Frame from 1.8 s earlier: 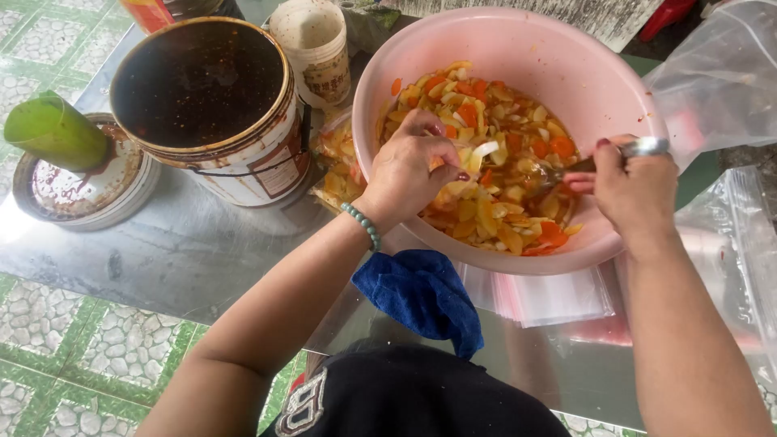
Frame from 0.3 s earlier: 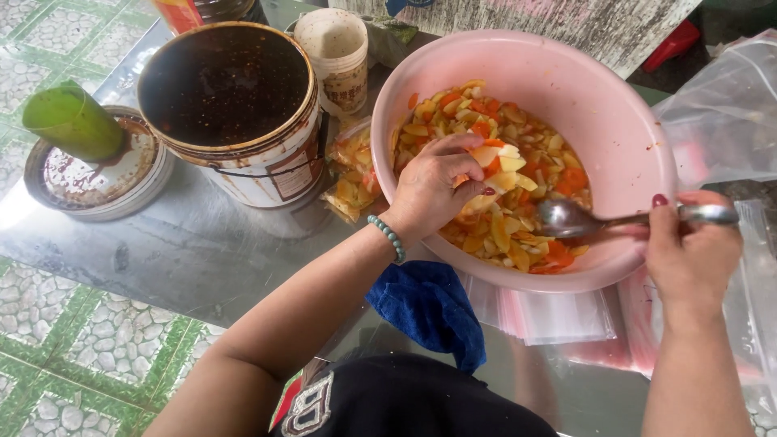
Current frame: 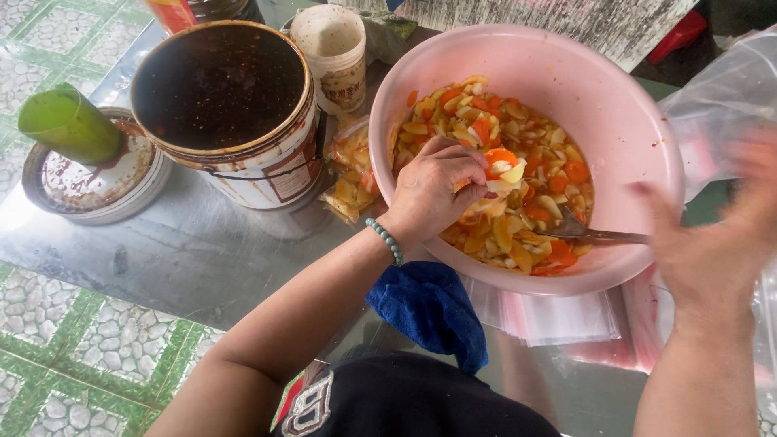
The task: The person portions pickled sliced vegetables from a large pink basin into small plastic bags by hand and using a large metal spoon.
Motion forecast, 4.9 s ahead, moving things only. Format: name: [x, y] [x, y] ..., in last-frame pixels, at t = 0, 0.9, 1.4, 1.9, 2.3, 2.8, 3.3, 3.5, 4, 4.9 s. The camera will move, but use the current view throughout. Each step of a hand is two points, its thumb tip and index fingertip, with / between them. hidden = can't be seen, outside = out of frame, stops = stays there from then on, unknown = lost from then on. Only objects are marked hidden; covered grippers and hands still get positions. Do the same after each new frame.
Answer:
small clear zip bag: [492, 188] [491, 190] [491, 192] [493, 214] [494, 223] [494, 226] [497, 225] [495, 228] [501, 228] [494, 229]
left hand: [482, 193]/[477, 187] [487, 195]/[486, 183] [486, 194]/[487, 183] [479, 191]/[477, 185] [481, 213]/[484, 205] [483, 214]/[486, 207] [485, 209]/[487, 204] [488, 209]/[490, 204] [491, 218]/[499, 209] [482, 208]/[483, 202]
right hand: [648, 205]/[712, 161] [526, 157]/[503, 145] [518, 216]/[501, 191] [533, 204]/[531, 199] [521, 236]/[517, 206] [517, 248]/[499, 210] [531, 241]/[520, 216] [524, 249]/[503, 223] [532, 230]/[533, 211] [515, 219]/[514, 199]

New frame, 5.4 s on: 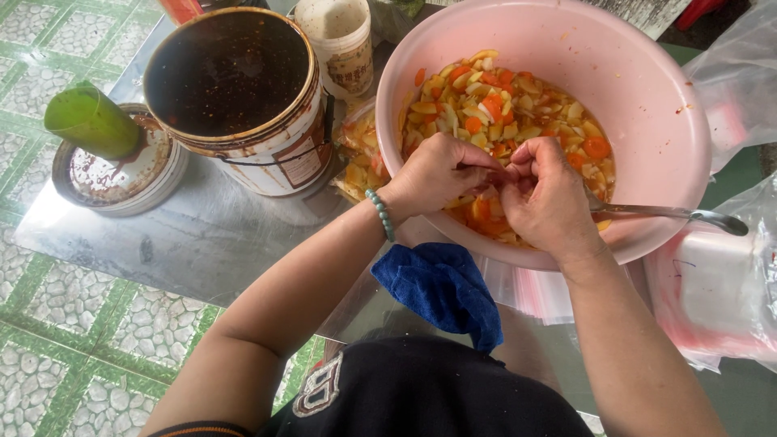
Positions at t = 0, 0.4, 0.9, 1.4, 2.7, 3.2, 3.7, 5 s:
small clear zip bag: [489, 204] [492, 206] [500, 210] [498, 205] [361, 136] [358, 148] stops
small clear zip bag: hidden hidden hidden hidden hidden hidden [568, 282] [486, 270]
blue cloth: [442, 291] [442, 291] [442, 291] [442, 291] [416, 274] [454, 271] [457, 289] [454, 299]
left hand: [487, 176]/[501, 175] [490, 181]/[501, 180] [492, 190]/[494, 184] [484, 184]/[497, 177] [331, 108]/[330, 95] [451, 288]/[459, 247] [441, 294]/[443, 277] [464, 263]/[462, 263]
right hand: [505, 180]/[517, 160] [504, 174]/[518, 156] [515, 184]/[528, 153] [506, 185]/[526, 153] [435, 302]/[416, 280] [452, 291]/[456, 248] [550, 288]/[547, 282] [481, 280]/[473, 267]

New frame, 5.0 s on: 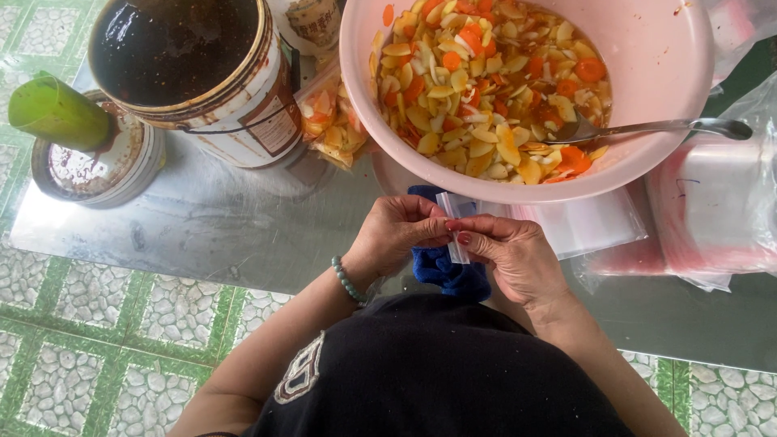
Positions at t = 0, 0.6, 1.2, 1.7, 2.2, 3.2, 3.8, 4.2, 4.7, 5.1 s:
large metal spoon: [646, 126] [646, 126] [646, 126] [646, 126] [646, 126] [610, 52] [648, 65] [659, 24] [590, 35] [620, 47]
small clear zip bag: [471, 226] [468, 224] [451, 216] [448, 226] [481, 221] [461, 98] [456, 106] [456, 113] [441, 125] [440, 120]
left hand: [446, 222]/[444, 222] [444, 222]/[443, 221] [439, 233]/[443, 247] [429, 239]/[423, 251] [453, 263]/[457, 244] [450, 110]/[449, 98] [446, 106]/[440, 100] [446, 114]/[441, 101] [440, 103]/[438, 97] [433, 86]/[434, 78]
right hand: [467, 237]/[458, 225] [468, 233]/[457, 224] [451, 243]/[443, 229] [461, 241]/[453, 222] [507, 221]/[497, 182] [604, 50]/[608, 68] [668, 26]/[645, 59] outside/[689, 23] [617, 11]/[604, 25] outside/[624, 37]

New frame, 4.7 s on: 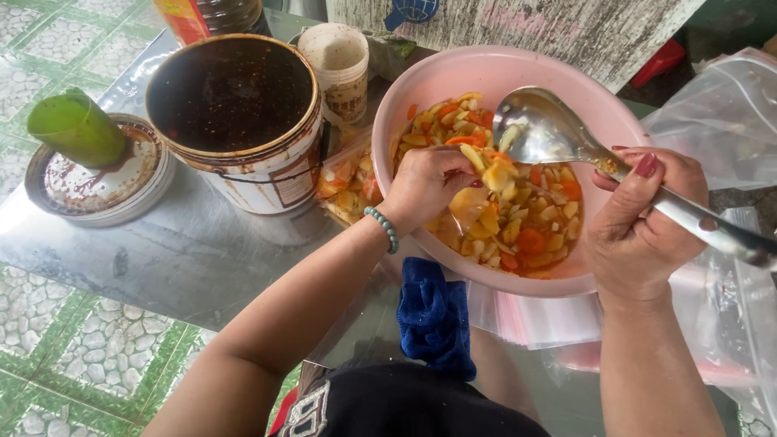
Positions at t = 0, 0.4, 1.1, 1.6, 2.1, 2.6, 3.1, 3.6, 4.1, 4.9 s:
large metal spoon: [619, 168] [627, 175] [643, 169] [589, 175] [640, 144] [634, 186] [639, 184] [606, 217] [601, 185] [644, 167]
left hand: [473, 183]/[473, 178] [473, 169]/[475, 163] [463, 193]/[458, 186] [469, 197]/[467, 193] [474, 195]/[482, 190] [473, 192]/[470, 184] [481, 177]/[479, 168] [477, 199]/[472, 191] [472, 201]/[471, 192] [474, 203]/[477, 196]
right hand: [643, 158]/[626, 162] [645, 147]/[628, 168] [646, 146]/[645, 161] [589, 157]/[580, 173] [684, 129]/[663, 141] [650, 173]/[637, 179] [654, 175]/[643, 178] [611, 203]/[610, 205] [597, 178]/[595, 191] [680, 148]/[653, 159]

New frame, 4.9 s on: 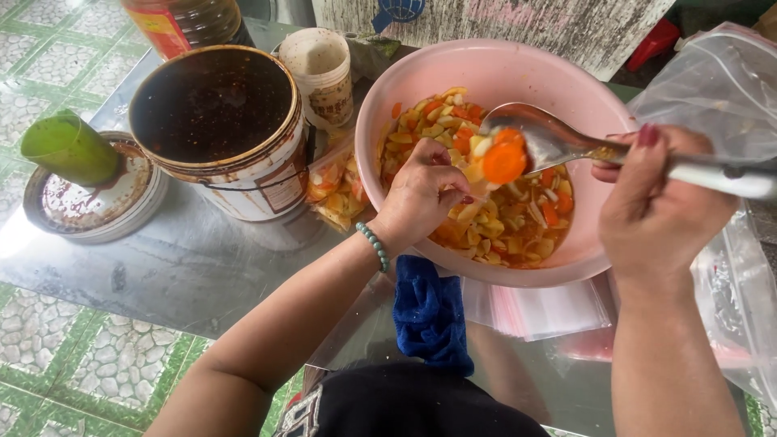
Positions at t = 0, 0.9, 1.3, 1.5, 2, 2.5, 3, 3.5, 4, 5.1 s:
large metal spoon: [619, 154] [628, 217] stops
small clear zip bag: [471, 197] [476, 202] [470, 204] [469, 212] [478, 209] [489, 209] [495, 219] [490, 222] [489, 226] [486, 228]
left hand: [462, 198]/[464, 191] [460, 207]/[462, 202] [462, 209]/[465, 204] [459, 198]/[460, 193] [467, 186]/[472, 180] [476, 204]/[479, 198] [487, 225]/[495, 211] [481, 220]/[488, 212] [484, 218]/[485, 214] [482, 200]/[486, 197]
right hand: [654, 133]/[630, 145] [632, 163]/[653, 127] [507, 218]/[471, 205] [498, 220]/[477, 196] [511, 210]/[497, 194] [528, 208]/[524, 190] [518, 211]/[518, 202] [508, 219]/[505, 196] [515, 212]/[507, 204] [512, 211]/[515, 191]

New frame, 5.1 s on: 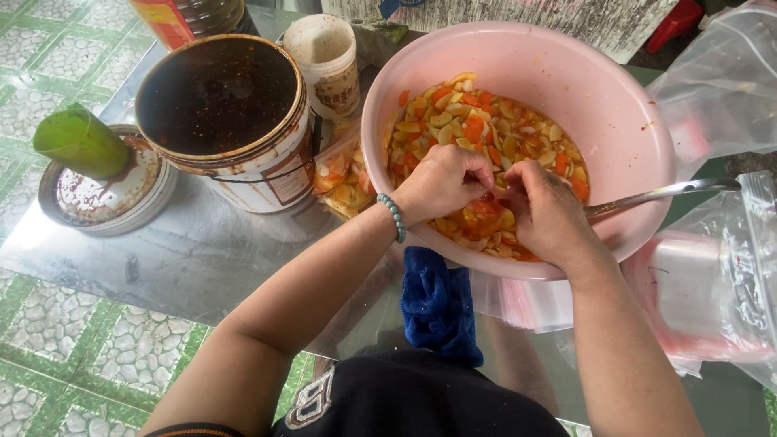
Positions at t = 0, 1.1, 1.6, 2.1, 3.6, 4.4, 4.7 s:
small clear zip bag: [486, 215] [495, 216] [492, 220] [491, 219] [487, 210] [486, 199] [488, 208]
left hand: [481, 187]/[485, 184] [479, 193]/[485, 191] [480, 196]/[485, 194] [485, 198]/[487, 192] [474, 173]/[474, 175] [478, 163]/[468, 165] [482, 190]/[479, 180]
right hand: [512, 198]/[514, 177] [516, 204]/[516, 185] [514, 207]/[502, 198] [517, 208]/[503, 196] [517, 194]/[522, 195] stops

